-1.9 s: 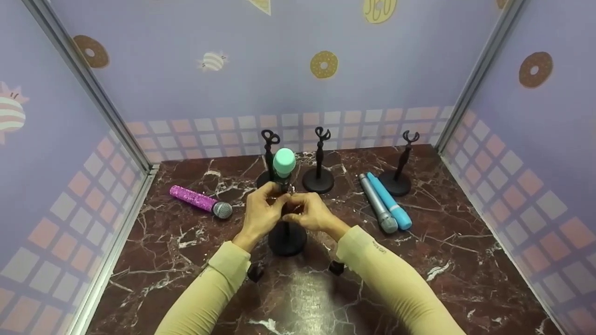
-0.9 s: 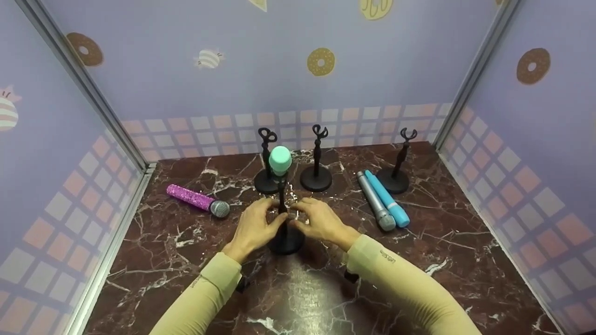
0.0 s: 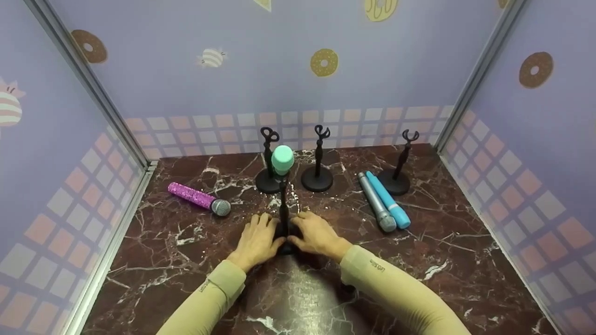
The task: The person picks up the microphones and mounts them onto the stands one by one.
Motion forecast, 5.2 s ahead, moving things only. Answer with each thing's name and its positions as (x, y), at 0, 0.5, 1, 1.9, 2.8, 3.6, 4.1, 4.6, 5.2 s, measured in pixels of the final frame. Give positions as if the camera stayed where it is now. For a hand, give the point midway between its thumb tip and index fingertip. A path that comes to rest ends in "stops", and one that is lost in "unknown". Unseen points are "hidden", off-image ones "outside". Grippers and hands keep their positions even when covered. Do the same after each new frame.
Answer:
black stand with mint green microphone: (284, 208) (284, 209) (284, 209) (284, 210) (283, 209) (275, 204) (270, 201) (263, 195) (258, 188)
left hand: (277, 226) (278, 228) (278, 230) (279, 231) (279, 232) (274, 232) (269, 228) (262, 223) (258, 217)
right hand: (288, 226) (289, 230) (288, 232) (287, 232) (286, 229) (277, 227) (273, 223) (268, 218) (263, 210)

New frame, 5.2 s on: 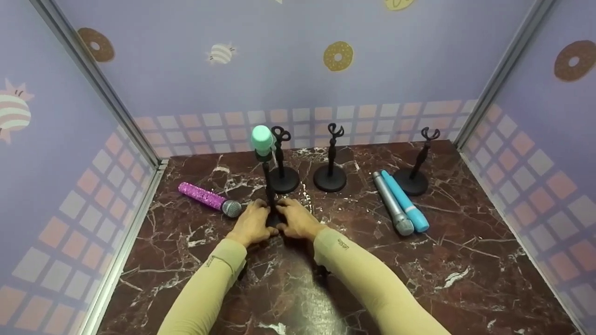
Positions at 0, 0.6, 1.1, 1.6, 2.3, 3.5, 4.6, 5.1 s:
left hand: (269, 218) (267, 215) (265, 212) (265, 212) (264, 211) (217, 201) stops
right hand: (274, 211) (273, 208) (269, 206) (269, 206) (275, 203) (291, 182) (283, 177) (281, 178)

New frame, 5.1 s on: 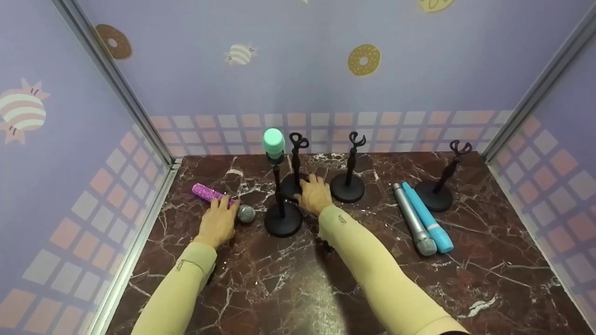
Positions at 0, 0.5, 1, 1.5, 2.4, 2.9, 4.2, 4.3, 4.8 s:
pink glitter microphone: (223, 201) (221, 203) (221, 202) (221, 203) (223, 208) (230, 209) (277, 204) (282, 203) (302, 194)
black microphone stand: (296, 167) (296, 168) (298, 169) (307, 176) (321, 188) (328, 197) (338, 216) (338, 217) (340, 224)
left hand: (231, 209) (229, 210) (230, 208) (229, 205) (230, 210) (234, 207) (282, 203) (287, 202) (310, 193)
right hand: (295, 185) (294, 176) (296, 173) (306, 180) (315, 192) (322, 203) (329, 223) (330, 224) (333, 231)

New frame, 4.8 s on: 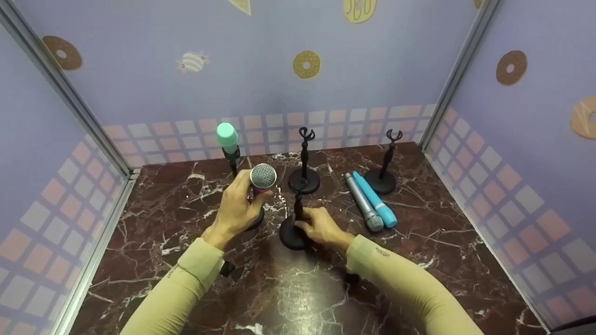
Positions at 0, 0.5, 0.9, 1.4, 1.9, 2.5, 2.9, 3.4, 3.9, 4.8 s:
pink glitter microphone: (258, 182) (269, 170) (280, 166) (296, 177) (301, 179) stops
left hand: (265, 180) (276, 164) (287, 160) (297, 170) (296, 173) (295, 178) (299, 179) (297, 180) (297, 182) (301, 185)
right hand: (292, 218) (292, 222) (292, 222) (292, 222) (289, 212) (294, 202) (292, 200) (298, 204) (294, 201) (292, 201)

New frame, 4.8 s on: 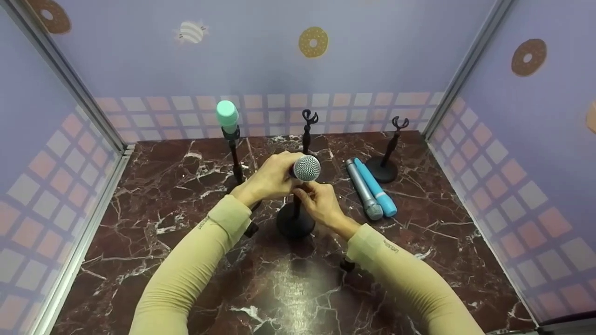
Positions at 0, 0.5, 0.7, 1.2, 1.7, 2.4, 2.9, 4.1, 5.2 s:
left hand: (303, 170) (295, 168) (291, 170) (295, 188) stops
right hand: (292, 186) (293, 186) (299, 191) (304, 207) (299, 215) stops

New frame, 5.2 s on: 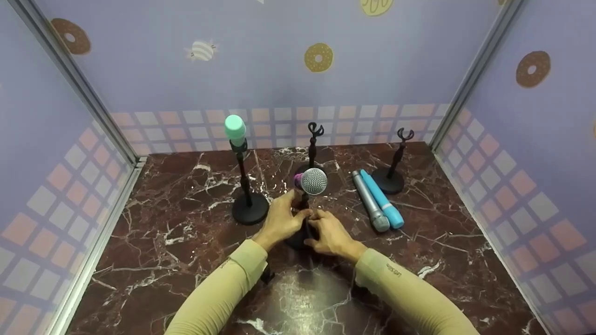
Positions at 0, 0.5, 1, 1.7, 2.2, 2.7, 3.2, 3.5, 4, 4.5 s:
right hand: (304, 231) (304, 230) (304, 231) (304, 230) (304, 230) (304, 231) (305, 230) (302, 215) (303, 205) (302, 206)

